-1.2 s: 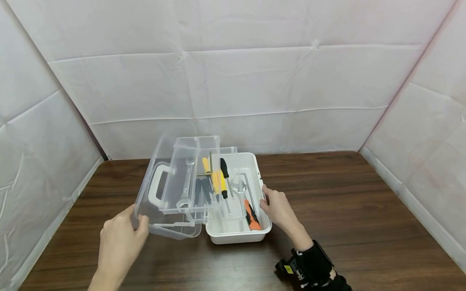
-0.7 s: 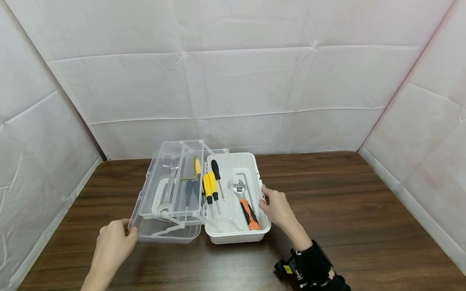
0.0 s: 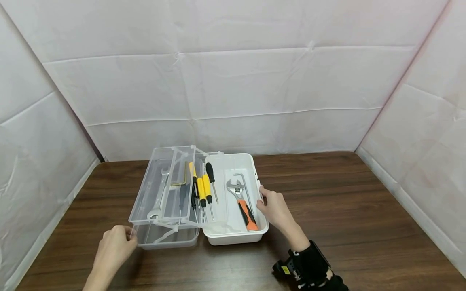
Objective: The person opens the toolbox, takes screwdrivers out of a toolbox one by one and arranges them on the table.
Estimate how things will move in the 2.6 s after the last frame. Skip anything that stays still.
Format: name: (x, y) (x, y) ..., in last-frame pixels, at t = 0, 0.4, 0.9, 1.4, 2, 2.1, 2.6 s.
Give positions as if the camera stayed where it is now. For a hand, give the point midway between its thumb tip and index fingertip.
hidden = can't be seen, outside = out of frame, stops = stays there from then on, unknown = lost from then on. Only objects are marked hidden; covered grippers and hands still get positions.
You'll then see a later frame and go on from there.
left hand: (139, 232) (134, 210) (145, 191) stops
right hand: (260, 192) (260, 191) (261, 191) (260, 192) (259, 193) (258, 191) (227, 167)

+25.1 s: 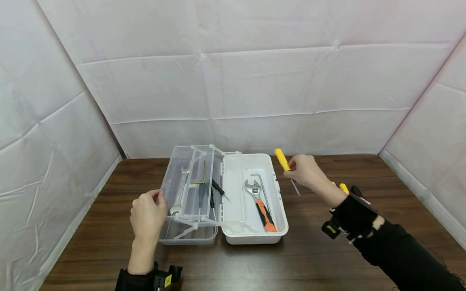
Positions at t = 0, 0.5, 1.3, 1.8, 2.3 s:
yellow-handled screwdriver: (288, 171) (319, 193) (329, 202) (328, 201) hidden
right hand: (287, 170) (318, 194) (328, 201) (323, 191) (279, 173)

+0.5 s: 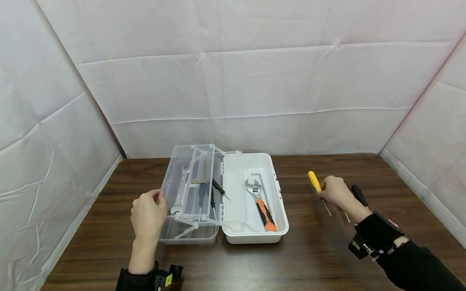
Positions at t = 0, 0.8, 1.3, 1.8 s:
yellow-handled screwdriver: (320, 192) (329, 201) (329, 201) hidden
right hand: (318, 193) (328, 200) (324, 191) (279, 173)

